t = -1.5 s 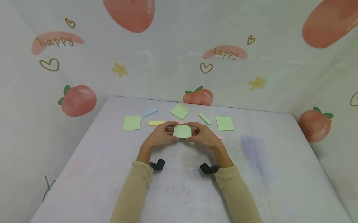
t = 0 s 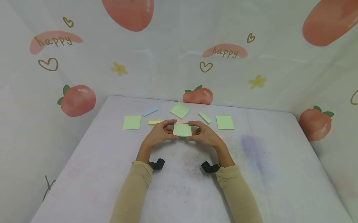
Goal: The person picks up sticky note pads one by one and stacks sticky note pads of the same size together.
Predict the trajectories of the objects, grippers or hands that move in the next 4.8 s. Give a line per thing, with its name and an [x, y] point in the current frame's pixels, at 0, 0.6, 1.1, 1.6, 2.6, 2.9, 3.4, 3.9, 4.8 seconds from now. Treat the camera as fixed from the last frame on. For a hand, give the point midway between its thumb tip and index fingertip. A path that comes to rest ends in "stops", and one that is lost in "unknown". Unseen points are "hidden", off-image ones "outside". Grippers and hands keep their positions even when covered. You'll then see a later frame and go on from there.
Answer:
left hand: [176, 130] [177, 134] [177, 136] [177, 136] [171, 116] [169, 109] [171, 109] [173, 109] [175, 109]
right hand: [186, 132] [188, 133] [187, 136] [187, 136] [187, 119] [186, 113] [183, 111] stops

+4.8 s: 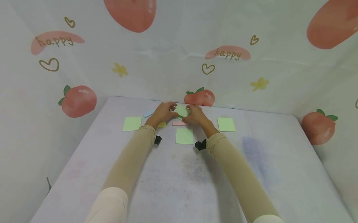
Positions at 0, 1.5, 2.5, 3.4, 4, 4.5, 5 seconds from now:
green square sticky note pad: [181, 110] [182, 109] [184, 116] [184, 127] [184, 130] [185, 133] [185, 134]
left hand: [176, 110] [176, 108] [178, 116] [177, 127] [178, 131] [177, 134] [177, 135]
right hand: [183, 113] [184, 112] [187, 117] [188, 129] [188, 133] stops

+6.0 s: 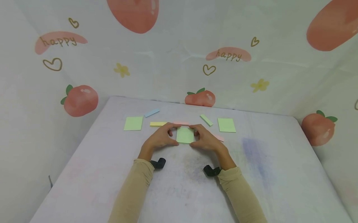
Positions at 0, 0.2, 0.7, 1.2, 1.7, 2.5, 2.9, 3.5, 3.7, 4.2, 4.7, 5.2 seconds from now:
right hand: [188, 136] [188, 136] [187, 133] [192, 126] [205, 119] [225, 121] [226, 123] [226, 125] [227, 125] [229, 124] [227, 120] [226, 117]

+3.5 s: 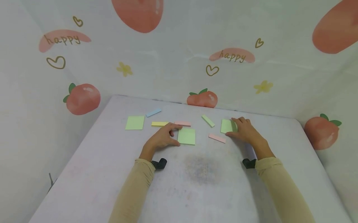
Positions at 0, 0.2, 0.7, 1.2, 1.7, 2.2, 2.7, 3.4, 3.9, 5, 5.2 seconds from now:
green square sticky note pad: [229, 126] [229, 126] [230, 126] [228, 122] [227, 121] [223, 117] [215, 119] [203, 123] [195, 129] [188, 134] [188, 134]
right hand: [228, 127] [229, 127] [231, 126] [229, 122] [228, 118] [225, 115] [220, 112] [205, 119] [196, 125] [187, 134] [187, 134]

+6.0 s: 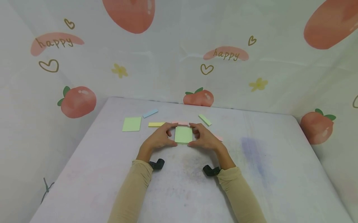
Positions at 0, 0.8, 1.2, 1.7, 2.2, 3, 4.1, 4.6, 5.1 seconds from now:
left hand: [176, 135] [176, 136] [177, 137] [176, 132] [175, 123] [153, 118] [137, 121] [135, 122] [134, 125]

